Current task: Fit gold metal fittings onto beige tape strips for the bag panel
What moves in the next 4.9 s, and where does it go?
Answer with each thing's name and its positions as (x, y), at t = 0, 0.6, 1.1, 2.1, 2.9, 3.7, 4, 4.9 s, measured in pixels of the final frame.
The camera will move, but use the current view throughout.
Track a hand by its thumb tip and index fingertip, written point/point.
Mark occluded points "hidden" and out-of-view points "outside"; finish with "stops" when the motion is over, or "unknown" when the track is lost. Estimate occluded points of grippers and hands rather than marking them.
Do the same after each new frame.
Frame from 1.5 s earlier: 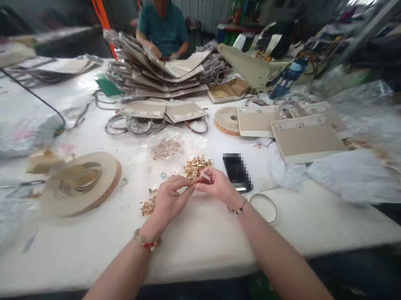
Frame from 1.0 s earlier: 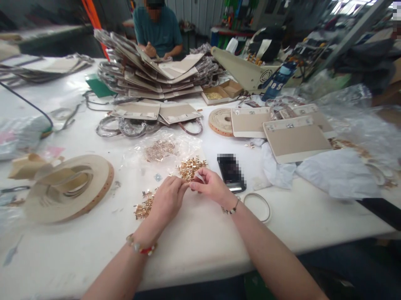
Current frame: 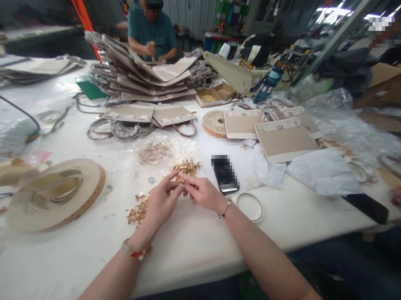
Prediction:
left hand: (182, 185)/(178, 171) (178, 185)/(180, 179) (183, 187)/(185, 188) (146, 176)/(143, 164) (154, 197)/(166, 179) (182, 189)/(174, 173) (182, 190)/(169, 173) (170, 182)/(171, 181)
right hand: (186, 186)/(177, 174) (185, 188)/(186, 191) (187, 190)/(184, 193) (184, 182)/(188, 185) (184, 190)/(185, 189) (183, 190)/(189, 185) (182, 190)/(191, 182) (183, 186)/(194, 179)

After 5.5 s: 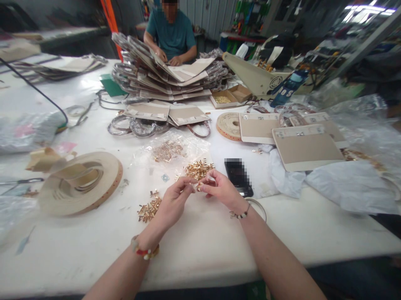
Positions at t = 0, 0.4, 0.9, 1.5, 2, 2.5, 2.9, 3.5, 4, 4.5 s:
left hand: (192, 185)/(196, 182) (195, 186)/(195, 179) (195, 186)/(192, 179) (197, 187)/(196, 183) (192, 188)/(195, 186) (196, 192)/(200, 190) (195, 190)/(198, 186) (197, 191)/(198, 187) (192, 191)/(193, 195) (196, 192)/(200, 193)
right hand: (198, 187)/(208, 182) (198, 190)/(208, 183) (198, 190)/(209, 183) (200, 189)/(210, 182) (202, 184)/(212, 181) (200, 188)/(210, 182) (199, 192)/(210, 183) (198, 193)/(210, 183) (194, 195)/(207, 187) (197, 191)/(207, 184)

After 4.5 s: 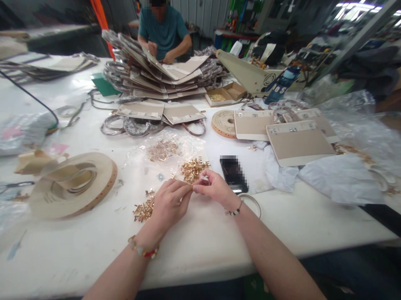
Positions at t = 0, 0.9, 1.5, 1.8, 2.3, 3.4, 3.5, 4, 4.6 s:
left hand: (191, 190)/(195, 190) (189, 185)/(187, 185) (188, 185)/(191, 180) (192, 188)/(194, 184) (191, 186)/(190, 177) (190, 188)/(193, 185) (191, 188)/(194, 184) (187, 182)/(187, 183) (194, 188)/(193, 173)
right hand: (192, 189)/(203, 181) (195, 187)/(207, 179) (197, 185)/(206, 180) (197, 185)/(205, 180) (194, 187)/(206, 180) (192, 189)/(204, 181) (193, 189)/(205, 181) (200, 172)/(202, 178) (194, 190)/(187, 171)

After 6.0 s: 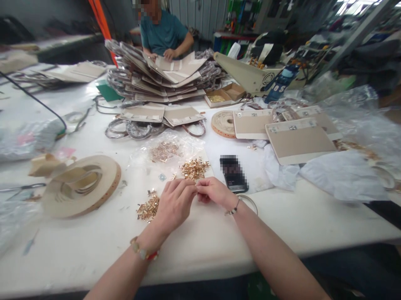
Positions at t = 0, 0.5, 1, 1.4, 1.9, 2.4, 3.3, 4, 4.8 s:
left hand: (193, 189)/(196, 189) (166, 198)/(173, 182) (191, 190)/(195, 176) (195, 190)/(191, 173) (187, 184)/(188, 181) (188, 185)/(181, 179) (189, 189)/(191, 188) (189, 192)/(190, 192) (190, 173)/(185, 177)
right hand: (192, 188)/(197, 194) (193, 195)/(193, 195) (191, 187)/(198, 185) (194, 188)/(201, 183) (192, 192)/(199, 186) (193, 193)/(198, 189) (195, 196)/(204, 187) (195, 196)/(201, 185) (204, 186)/(194, 181)

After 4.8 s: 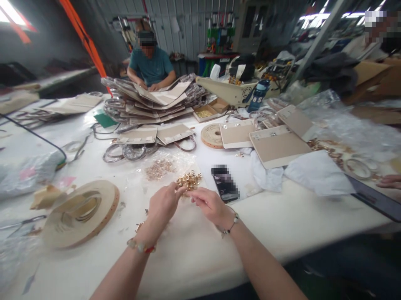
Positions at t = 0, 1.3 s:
left hand: (182, 188)/(178, 192) (240, 213)/(240, 217)
right hand: (195, 198)/(185, 195) outside

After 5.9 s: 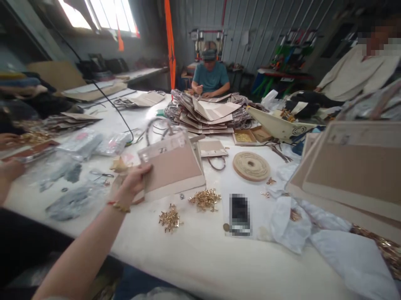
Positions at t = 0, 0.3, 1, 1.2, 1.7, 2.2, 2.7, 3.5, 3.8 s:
beige bag panel with handle: (172, 167) (167, 178) (175, 221) stops
beige tape strip: (119, 166) (119, 166) (124, 154) (125, 150) (182, 233) (193, 245) (193, 238) (199, 249) (195, 241)
left hand: (153, 167)/(154, 164) (172, 165)/(174, 165) unknown

